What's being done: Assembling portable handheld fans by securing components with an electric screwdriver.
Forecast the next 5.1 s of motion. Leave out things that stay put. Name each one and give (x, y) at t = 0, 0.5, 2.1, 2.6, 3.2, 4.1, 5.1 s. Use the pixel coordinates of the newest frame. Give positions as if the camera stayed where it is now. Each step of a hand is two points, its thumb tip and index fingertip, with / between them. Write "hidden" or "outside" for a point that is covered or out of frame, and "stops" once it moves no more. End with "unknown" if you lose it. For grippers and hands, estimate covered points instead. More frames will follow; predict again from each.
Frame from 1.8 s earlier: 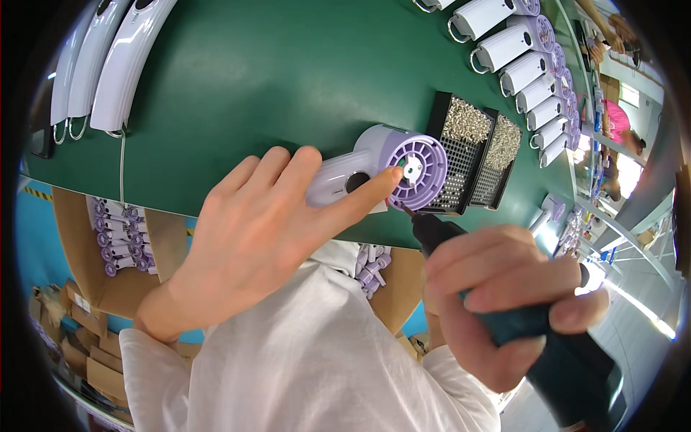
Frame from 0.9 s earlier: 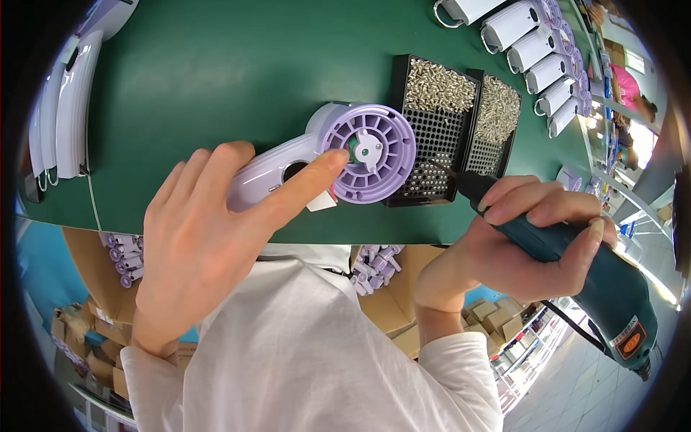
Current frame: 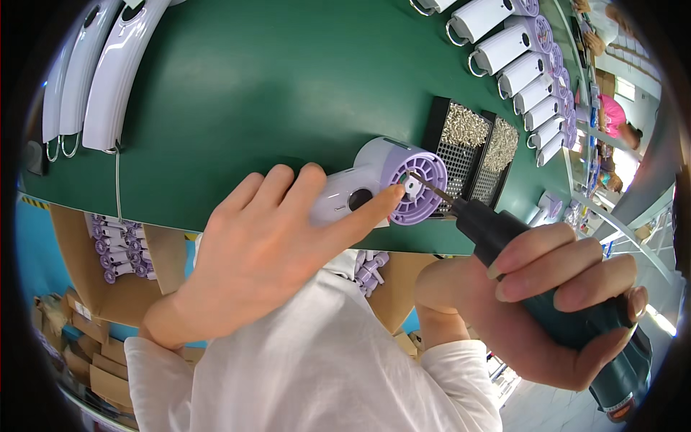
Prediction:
teal electric screwdriver: (561, 306) (587, 295) (560, 220) (564, 235) (567, 230) (577, 243) (558, 240)
lavender handheld fan: (367, 191) (364, 182) outside outside outside (214, 38) (243, 135)
lavender handheld fan: hidden hidden hidden hidden (397, 59) (404, 130) (404, 130)
right hand: (611, 369)/(629, 292) (593, 286)/(596, 225) (566, 213)/(565, 201) (564, 216)/(563, 205) (587, 234)/(595, 212) (590, 228)/(594, 209) (581, 229)/(583, 213)

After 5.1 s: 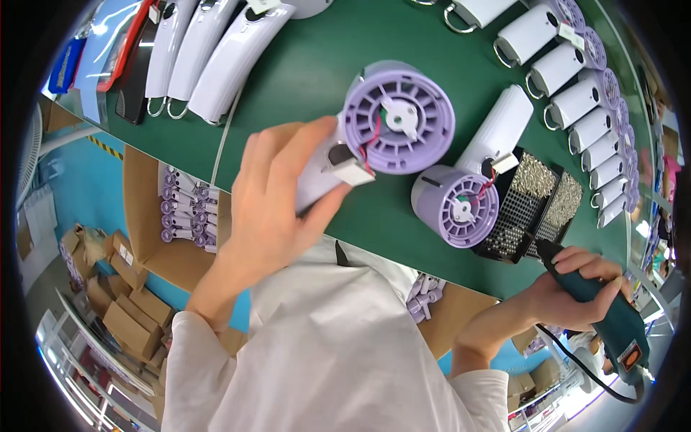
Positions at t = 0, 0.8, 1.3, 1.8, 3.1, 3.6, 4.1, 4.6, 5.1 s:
teal electric screwdriver: (596, 297) (613, 275) (609, 281) (613, 276) (607, 286) (604, 320) (594, 309) (595, 305) (594, 322)
lavender handheld fan: (345, 146) (337, 139) (347, 147) (351, 147) (341, 134) (328, 134) (320, 124) stops
left hand: (335, 178)/(326, 118) (337, 175)/(321, 116) (336, 182)/(333, 126) (341, 180)/(344, 127) (321, 167)/(311, 114) (315, 165)/(302, 111) (309, 161)/(294, 108) (310, 159)/(295, 106) (307, 160)/(288, 107)
right hand: (618, 288)/(623, 272) (631, 257)/(623, 245) (628, 263)/(626, 251) (631, 260)/(625, 248) (626, 274)/(613, 260) (623, 331)/(623, 310) (616, 319)/(620, 295) (614, 307)/(619, 287) (613, 332)/(617, 311)

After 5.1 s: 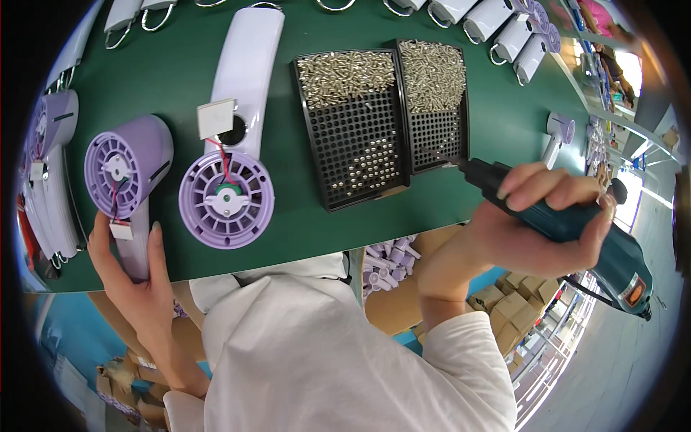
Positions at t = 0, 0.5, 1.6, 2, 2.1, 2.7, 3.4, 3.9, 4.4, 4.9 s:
teal electric screwdriver: (570, 221) (574, 216) outside outside outside hidden hidden (609, 190) (584, 183) (577, 183)
lavender handheld fan: (127, 205) hidden (167, 233) (164, 236) (161, 236) (167, 235) (159, 242) (99, 150) (72, 133) (72, 133)
lavender handheld fan: (235, 135) (235, 135) (235, 135) (235, 135) (235, 135) (235, 135) (235, 135) (235, 135) (235, 135) (211, 181)
right hand: (609, 225)/(601, 192) (594, 199)/(592, 174) unknown

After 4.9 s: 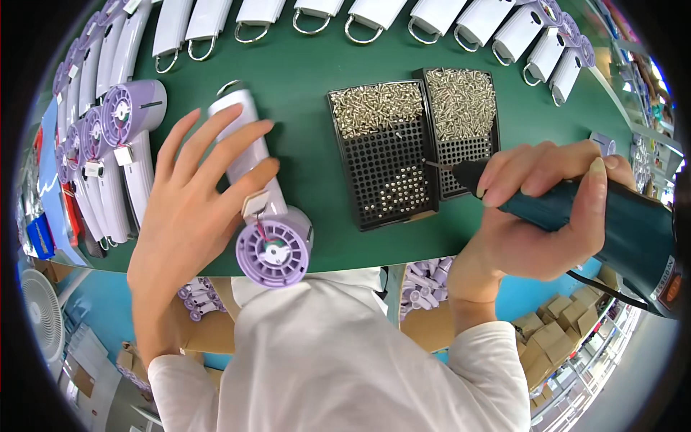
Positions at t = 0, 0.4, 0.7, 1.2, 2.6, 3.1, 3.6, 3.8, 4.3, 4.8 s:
teal electric screwdriver: (588, 216) (577, 204) (571, 212) (568, 215) (352, 384) (312, 422) outside (557, 326) (551, 266) (564, 288)
lavender handheld fan: (259, 194) (250, 216) (226, 196) (215, 174) (230, 178) (225, 171) (261, 173) (257, 192) (263, 213) (261, 215)
left hand: (229, 199)/(261, 167) (232, 234)/(209, 196) (240, 221)/(206, 181) (229, 208)/(203, 178) (214, 166)/(284, 144) (217, 167)/(278, 145) (273, 196)/(298, 160) (277, 232)/(238, 168) (255, 245)/(243, 192) (256, 253)/(248, 212)
right hand: (595, 185)/(596, 138) (591, 185)/(588, 150) (596, 184)/(595, 149) (601, 194)/(595, 156) outside (289, 418)/(327, 403) outside (593, 329)/(625, 284) (585, 242)/(593, 193) (614, 267)/(609, 222)

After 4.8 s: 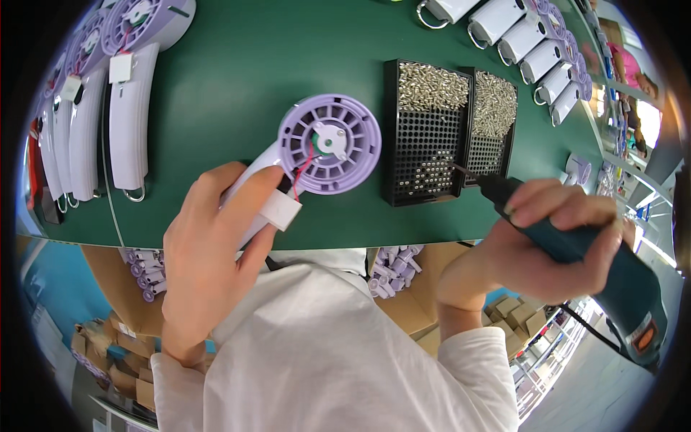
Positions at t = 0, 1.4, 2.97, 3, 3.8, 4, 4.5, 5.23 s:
teal electric screwdriver: (588, 254) (513, 362) (484, 363) (477, 367) (530, 355) (600, 263) (589, 225) (594, 270)
lavender handheld fan: (286, 173) (305, 189) (296, 203) (295, 203) (307, 197) (315, 182) (290, 167) (319, 172)
left hand: (261, 222)/(272, 168) (272, 230)/(317, 183) (276, 242)/(319, 198) (276, 242)/(320, 198) (276, 237)/(319, 193) (276, 230)/(324, 182) (272, 208)/(311, 149) (282, 218)/(326, 172)
right hand: (620, 240)/(619, 210) outside/(604, 389) unknown

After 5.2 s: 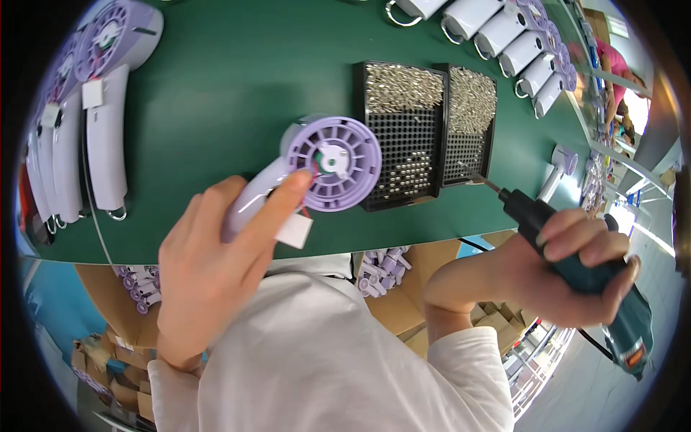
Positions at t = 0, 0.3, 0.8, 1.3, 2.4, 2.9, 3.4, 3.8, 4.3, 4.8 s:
teal electric screwdriver: (583, 270) (569, 312) (595, 300) (604, 309) (552, 224) (551, 247) (527, 322) (551, 297) (582, 236) (568, 219)
lavender handheld fan: (292, 181) (288, 187) (289, 186) (281, 188) (572, 127) (574, 106) (558, 104) stops
lavender handheld fan: (559, 170) (559, 170) (559, 170) (559, 170) (559, 170) (559, 170) (581, 192) (641, 196) (230, 86) (250, 85)
left hand: (258, 229)/(297, 182) (251, 234)/(299, 183) (259, 233)/(305, 180) (247, 249)/(220, 191) (553, 131)/(557, 107) (559, 136)/(567, 124) (532, 190)/(541, 179) (573, 158)/(570, 91) (222, 120)/(277, 76) (254, 93)/(294, 64)
right hand: (627, 289)/(619, 262) (636, 370)/(657, 303) (649, 309)/(674, 228) (447, 162)/(541, 148) (567, 187)/(564, 197) (569, 215)/(566, 222) (544, 310)/(541, 310) (568, 317)/(581, 296) (605, 210)/(611, 176) (593, 193)/(589, 166)

